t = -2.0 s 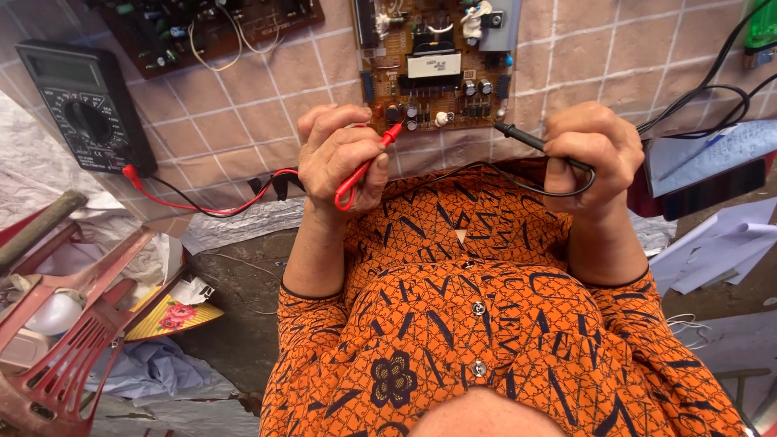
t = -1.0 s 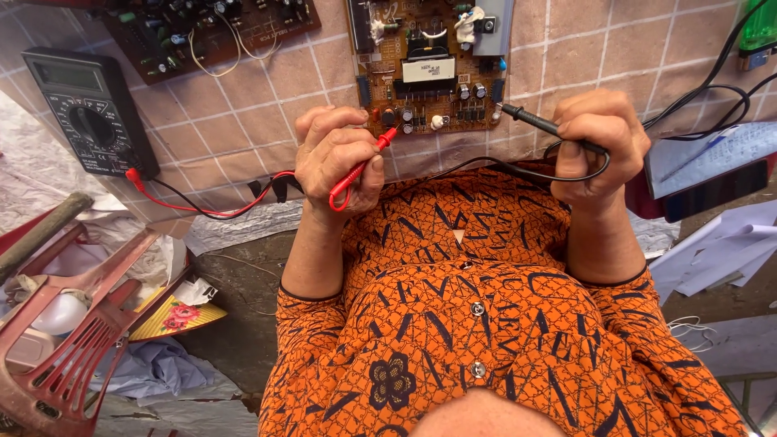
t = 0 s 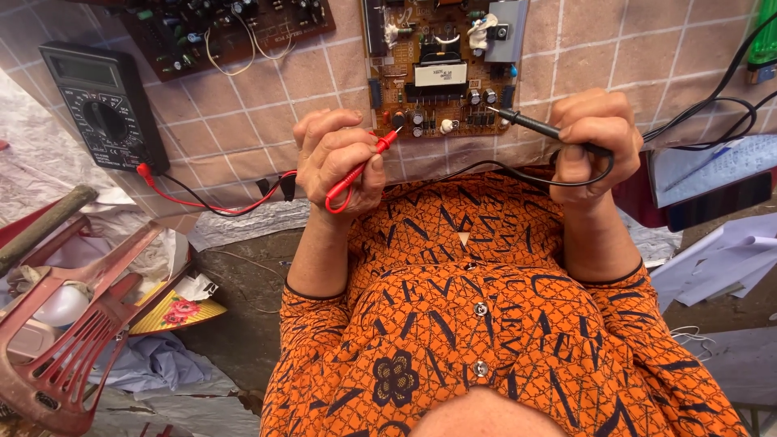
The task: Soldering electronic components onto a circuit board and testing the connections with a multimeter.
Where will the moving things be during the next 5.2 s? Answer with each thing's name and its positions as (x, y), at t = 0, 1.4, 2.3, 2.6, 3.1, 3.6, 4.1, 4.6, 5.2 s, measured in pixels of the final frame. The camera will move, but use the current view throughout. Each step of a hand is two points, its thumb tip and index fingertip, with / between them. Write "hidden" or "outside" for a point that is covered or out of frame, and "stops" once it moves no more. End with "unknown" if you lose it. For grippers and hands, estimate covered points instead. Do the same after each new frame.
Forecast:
red multimeter probe: (363, 163) (348, 137) (347, 151) (347, 150) (347, 155) (347, 159) (348, 157) (348, 154) (331, 123)
black multimeter probe: (549, 131) (567, 99) (565, 103) (565, 102) (550, 72) (558, 79) (554, 87) (546, 79) (566, 35)
left hand: (376, 153)/(372, 155) (353, 144)/(362, 113) (355, 148)/(357, 134) (356, 146)/(359, 132) (358, 147)/(358, 136) (359, 149)/(361, 138) (361, 150)/(363, 138) (362, 144)/(363, 135) (346, 111)/(346, 103)
right hand: (573, 139)/(567, 136) (595, 124)/(591, 113) (591, 117)/(588, 115) (589, 120)/(583, 115) (547, 69)/(562, 63) (560, 76)/(576, 71) (550, 88)/(560, 78) (534, 72)/(550, 66) (605, 41)/(594, 36)

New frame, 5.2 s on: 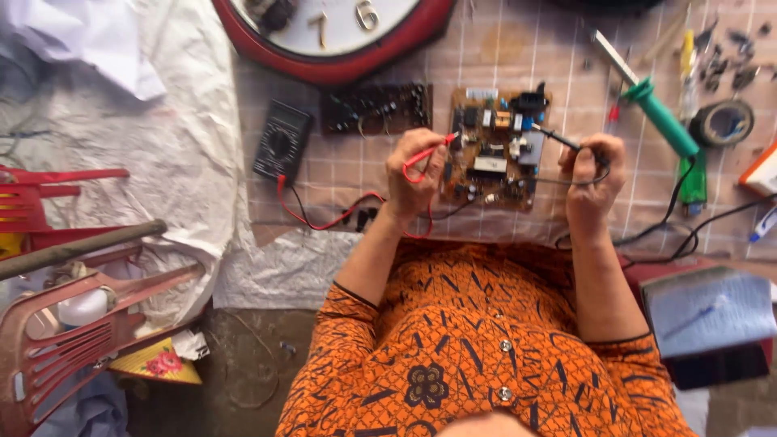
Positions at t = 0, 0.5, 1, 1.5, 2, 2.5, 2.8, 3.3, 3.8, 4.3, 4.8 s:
red multimeter probe: (430, 149) (427, 147) (423, 144) (418, 142) (424, 136) (427, 132) (430, 139) (430, 139) (431, 141) (435, 138) (441, 140)
black multimeter probe: (567, 142) (563, 144) (568, 147) (564, 150) (550, 146) (564, 148) (555, 149) (569, 135) (571, 138) (576, 134) (584, 144)
left hand: (441, 145)/(442, 141) (437, 147)/(439, 140) (436, 145)/(436, 138) (430, 141)/(432, 139) (439, 133)/(439, 129) (442, 128)/(442, 125) (447, 133)/(445, 132) (448, 133)/(446, 131) (448, 136)/(446, 132) (451, 132)/(449, 130) (461, 135)/(454, 134)
right hand: (587, 146)/(582, 147) (578, 145)/(579, 143) (583, 142)/(586, 144) (576, 153)/(579, 151) (563, 155)/(563, 156) (574, 153)/(572, 153) (573, 156)/(569, 158) (582, 149)/(577, 148) (584, 151)/(579, 150) (585, 150)/(582, 148) (590, 151)/(577, 157)

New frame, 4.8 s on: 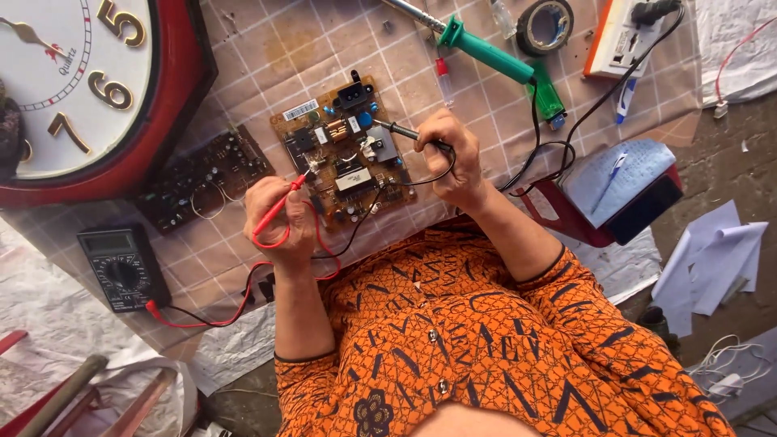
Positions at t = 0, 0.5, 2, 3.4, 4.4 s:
black multimeter probe: (416, 136) (421, 149) (423, 157) stops
left hand: (297, 189)/(292, 187) (290, 194)/(291, 193) (293, 192)/(291, 191) (292, 197)/(294, 204) (298, 198)/(299, 207)
right hand: (425, 142)/(419, 149) (436, 141)/(433, 150) (431, 155)/(433, 157) (436, 160)/(439, 160) (432, 161)/(435, 162)

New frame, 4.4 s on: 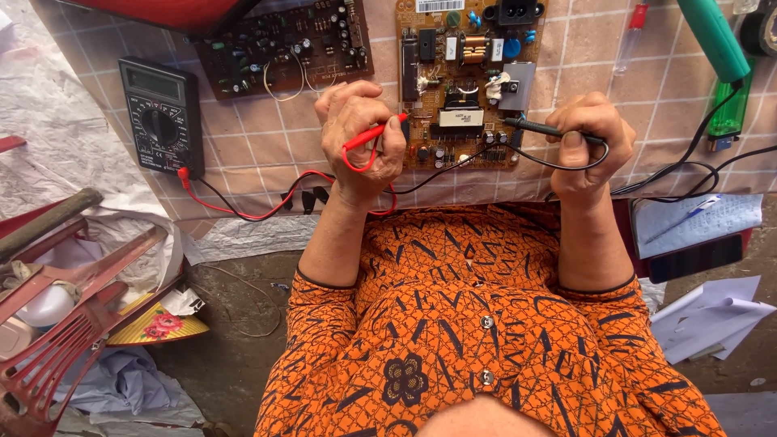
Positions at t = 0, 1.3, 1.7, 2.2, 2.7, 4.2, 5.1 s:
red multimeter probe: (374, 132) (381, 143) (375, 150) (373, 160) (372, 156) (375, 136) (365, 121)
black multimeter probe: (554, 131) (557, 133) (564, 137) (556, 130) (555, 125) (568, 117) (574, 105)
left hand: (395, 116)/(392, 127) (408, 132)/(398, 137) (402, 143)/(398, 142) (401, 157)/(396, 153) (395, 155)/(392, 153) (403, 127)/(400, 122) (388, 106)/(387, 109)
right hand: (570, 133)/(564, 134) (574, 120)/(560, 126) (589, 120)/(574, 125) (585, 110)/(570, 120) (580, 101)/(571, 116) (583, 129)/(574, 118) (599, 109)/(594, 114)

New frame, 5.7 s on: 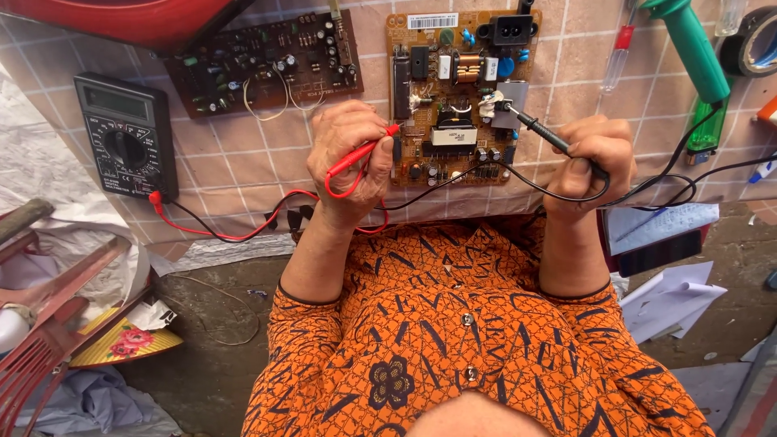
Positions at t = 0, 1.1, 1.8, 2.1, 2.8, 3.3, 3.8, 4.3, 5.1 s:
red multimeter probe: (363, 152) (364, 155) (366, 151) (365, 152) (365, 151) (381, 155) (383, 194) (374, 193) (375, 215)
black multimeter probe: (554, 140) (544, 139) (558, 140) (545, 146) (561, 163) (578, 181) (572, 197) (570, 201) (549, 201)
left hand: (387, 136)/(384, 136) (388, 142)/(385, 139) (390, 135)/(386, 136) (388, 139)/(386, 137) (386, 140)/(382, 132) (408, 142)/(397, 142) (408, 177)/(398, 183) (395, 176)/(391, 184) (395, 199)/(386, 206)
right hand: (582, 151)/(577, 154) (553, 142)/(558, 127) (565, 144)/(578, 135) (546, 146)/(553, 138) (555, 167)/(560, 144) (587, 181)/(594, 176) (565, 182)/(566, 199) (576, 226)/(574, 200) (556, 210)/(561, 204)

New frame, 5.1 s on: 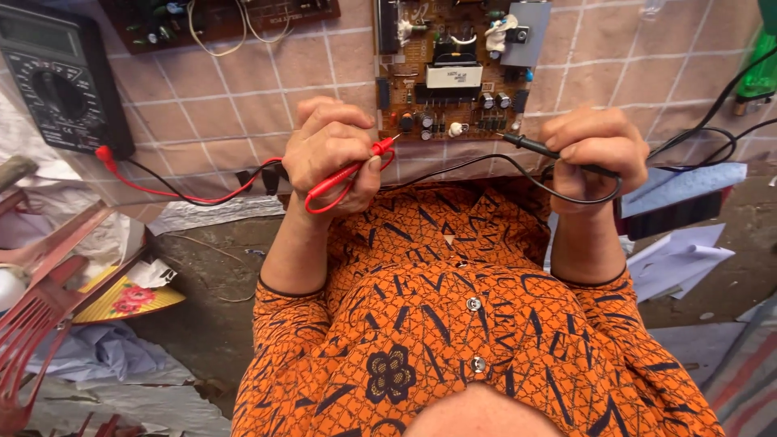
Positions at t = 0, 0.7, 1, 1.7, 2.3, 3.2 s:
black multimeter probe: (556, 154) (511, 172) (512, 168) (513, 167) (561, 160) (544, 116)
left hand: (374, 151)/(365, 160) (385, 157)/(374, 158) (380, 162)/(375, 163) (388, 154)/(377, 159) (386, 151)/(372, 155) (380, 140)/(372, 145)
right hand: (564, 164)/(569, 157) (505, 179)/(511, 190) (502, 168)/(512, 182) (502, 176)/(512, 177) (554, 161)/(561, 169) (541, 128)/(546, 121)

